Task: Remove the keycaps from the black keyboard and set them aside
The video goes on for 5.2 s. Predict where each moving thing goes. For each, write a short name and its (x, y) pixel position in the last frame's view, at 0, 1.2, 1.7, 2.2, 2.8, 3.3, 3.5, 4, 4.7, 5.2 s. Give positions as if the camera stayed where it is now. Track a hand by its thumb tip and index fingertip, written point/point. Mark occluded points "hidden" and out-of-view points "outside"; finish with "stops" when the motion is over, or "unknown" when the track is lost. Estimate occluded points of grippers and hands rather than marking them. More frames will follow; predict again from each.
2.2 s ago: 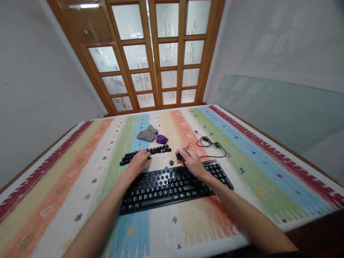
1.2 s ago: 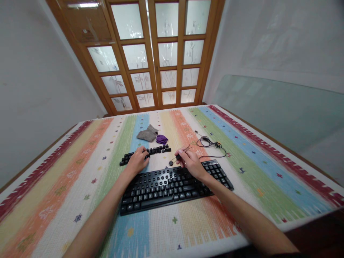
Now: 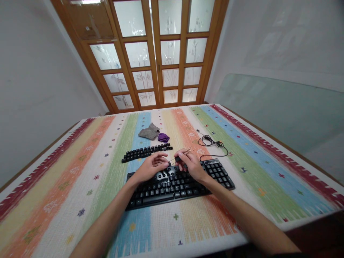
wire keycap puller with black handle: (178, 159) (176, 160) (177, 160) (181, 158) (184, 155) (183, 156) (183, 157) (183, 156) (182, 158) (181, 159)
black keycap: (169, 164) (165, 160) (164, 163) (167, 164) (161, 159) (160, 158) (160, 157) (162, 154) (161, 156) (161, 158)
left hand: (169, 165)/(168, 157) (167, 163)/(168, 159) (162, 160)/(165, 161) (167, 165)/(170, 165) (158, 158)/(160, 159) (159, 160)/(160, 160) (157, 158)/(159, 157) (160, 157)/(164, 154) (159, 156)/(162, 156) (161, 160)/(163, 161)
right hand: (179, 153)/(175, 158) (178, 158)/(173, 160) (179, 156)/(175, 159) (183, 154)/(179, 157) (186, 151)/(181, 154) (185, 153)/(181, 157) (185, 153)/(181, 157) (185, 152)/(181, 156) (184, 153)/(181, 158) (183, 155)/(179, 159)

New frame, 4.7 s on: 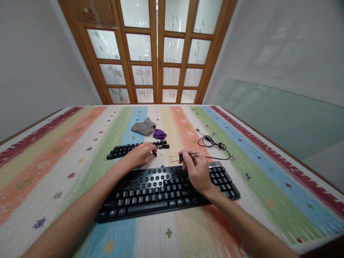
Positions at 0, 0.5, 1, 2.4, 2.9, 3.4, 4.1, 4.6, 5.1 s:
wire keycap puller with black handle: (181, 158) (180, 159) (179, 160) (178, 161) (177, 162) (179, 164) (174, 169) (169, 161) (175, 155)
black keycap: (155, 154) (156, 157) (157, 157) (143, 150) (141, 149) (140, 150) (137, 152) stops
left hand: (153, 155)/(156, 154) (154, 160)/(157, 160) (156, 159)/(159, 159) (146, 152)/(147, 152) (147, 150)/(147, 149) (157, 169)/(156, 165) (160, 174)/(158, 173) (160, 174)/(159, 173) (162, 171)/(161, 169)
right hand: (184, 152)/(179, 157) (183, 154)/(177, 159) (181, 155)/(176, 160) (180, 157)/(175, 162) (179, 158)/(175, 163) (173, 163)/(179, 177) (166, 170)/(170, 178) (162, 167)/(166, 175) (170, 154)/(169, 164)

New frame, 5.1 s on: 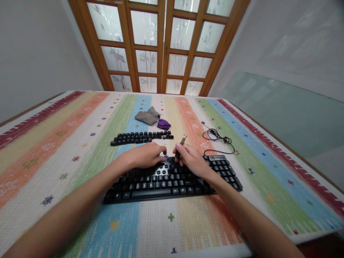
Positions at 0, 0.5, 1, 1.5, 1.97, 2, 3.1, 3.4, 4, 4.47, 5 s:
wire keycap puller with black handle: (181, 145) (183, 148) (181, 147) (181, 150) (184, 150) (184, 150) (186, 154) (186, 154) (176, 163) (180, 148) (186, 147)
black keycap: (173, 163) (173, 156) (170, 151) (164, 149) (156, 142) (155, 142) (154, 140) (154, 140) (149, 140) (145, 140) hidden
black keycap: hidden hidden hidden hidden hidden hidden hidden hidden hidden (176, 165) (174, 156)
left hand: (166, 160)/(165, 158) (175, 161)/(177, 152) (171, 155)/(170, 153) (166, 151)/(163, 151) (155, 144)/(154, 145) (155, 143)/(154, 145) (153, 141)/(153, 144) (152, 141)/(153, 143) (167, 154)/(166, 155) (165, 158)/(166, 160) (177, 150)/(181, 144)
right hand: (176, 144)/(173, 154) (186, 142)/(179, 148) (184, 142)/(179, 148) (181, 142)/(178, 151) (176, 149)/(181, 163) (176, 150)/(182, 164) (178, 155)/(183, 165) (178, 158)/(183, 167) (169, 169)/(172, 172) (173, 150)/(175, 159) (190, 139)/(183, 147)

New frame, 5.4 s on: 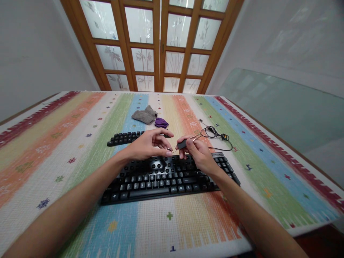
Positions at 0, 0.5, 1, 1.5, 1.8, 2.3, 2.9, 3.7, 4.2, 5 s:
wire keycap puller with black handle: (182, 144) (183, 141) (182, 142) (182, 144) (181, 147) (183, 154) (189, 154) (187, 157) (183, 152) (187, 147)
black keycap: (169, 150) (169, 141) (168, 144) (162, 135) (157, 140) (157, 142) (157, 139) (156, 140) (156, 140) (149, 139)
left hand: (172, 156)/(174, 138) (171, 144)/(170, 136) (171, 149)/(169, 145) (163, 139)/(162, 136) (158, 143)/(160, 143) (157, 144)/(160, 144) (156, 141)/(159, 140) (157, 140)/(157, 143) (156, 140)/(157, 142) (176, 154)/(176, 155)
right hand: (186, 140)/(179, 145) (188, 137)/(179, 139) (187, 137)/(178, 139) (183, 138)/(179, 146) (182, 142)/(178, 150) (185, 149)/(181, 157) (190, 148)/(187, 158) (180, 159)/(184, 169) (177, 154)/(179, 162) (181, 147)/(180, 157)

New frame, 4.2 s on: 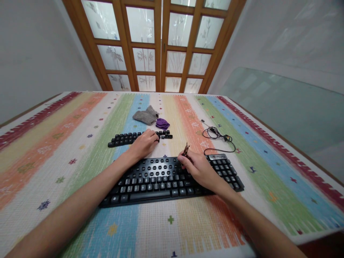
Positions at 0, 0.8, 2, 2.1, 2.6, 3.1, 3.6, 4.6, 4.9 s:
wire keycap puller with black handle: (184, 154) (188, 149) (191, 153) (191, 153) (199, 155) (185, 166) (191, 147) (190, 153) (191, 151)
black keycap: (179, 169) (182, 165) (179, 158) (176, 154) (164, 144) (162, 142) (161, 140) hidden hidden
black keycap: hidden hidden hidden hidden hidden hidden (186, 167) (178, 156) (178, 155)
left hand: (157, 141)/(158, 143) (177, 156)/(177, 157) (178, 162)/(178, 160) (175, 157)/(175, 155) (163, 145)/(161, 147) (161, 143)/(158, 144) (160, 142)/(159, 143) (179, 160)/(181, 152) (179, 157)/(182, 154)
right hand: (178, 156)/(180, 164) (182, 149)/(181, 158) (191, 147)/(189, 159) (189, 147)/(189, 159) (190, 157)/(195, 167) (178, 171)/(182, 173) (184, 148)/(187, 159) (193, 150)/(184, 152) (193, 147)/(188, 153)

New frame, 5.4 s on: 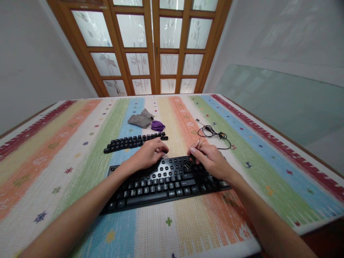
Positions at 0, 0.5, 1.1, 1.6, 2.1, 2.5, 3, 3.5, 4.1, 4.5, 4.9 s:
wire keycap puller with black handle: (193, 155) (198, 155) (201, 160) (202, 161) (202, 161) (202, 161) (202, 161) (202, 161) (204, 163) (199, 165) (191, 162)
black keycap: (161, 150) (161, 151) (161, 145) stops
left hand: (162, 153)/(168, 153) (163, 154)/(165, 153) (161, 147)/(162, 148) (161, 146)/(164, 147) (161, 143)/(167, 142) (161, 142)/(166, 139) (157, 143)/(157, 144) (156, 143)/(156, 144) (163, 171)/(166, 167) (164, 174)/(165, 168) (164, 175)/(164, 169)
right hand: (189, 148)/(189, 159) (193, 157)/(195, 162) (199, 155)/(197, 162) (200, 158)/(199, 161) (200, 157)/(199, 162) (201, 157)/(200, 161) (201, 157)/(200, 161) (202, 157)/(200, 161) (200, 159)/(200, 162) (192, 160)/(192, 164) (183, 160)/(186, 169)

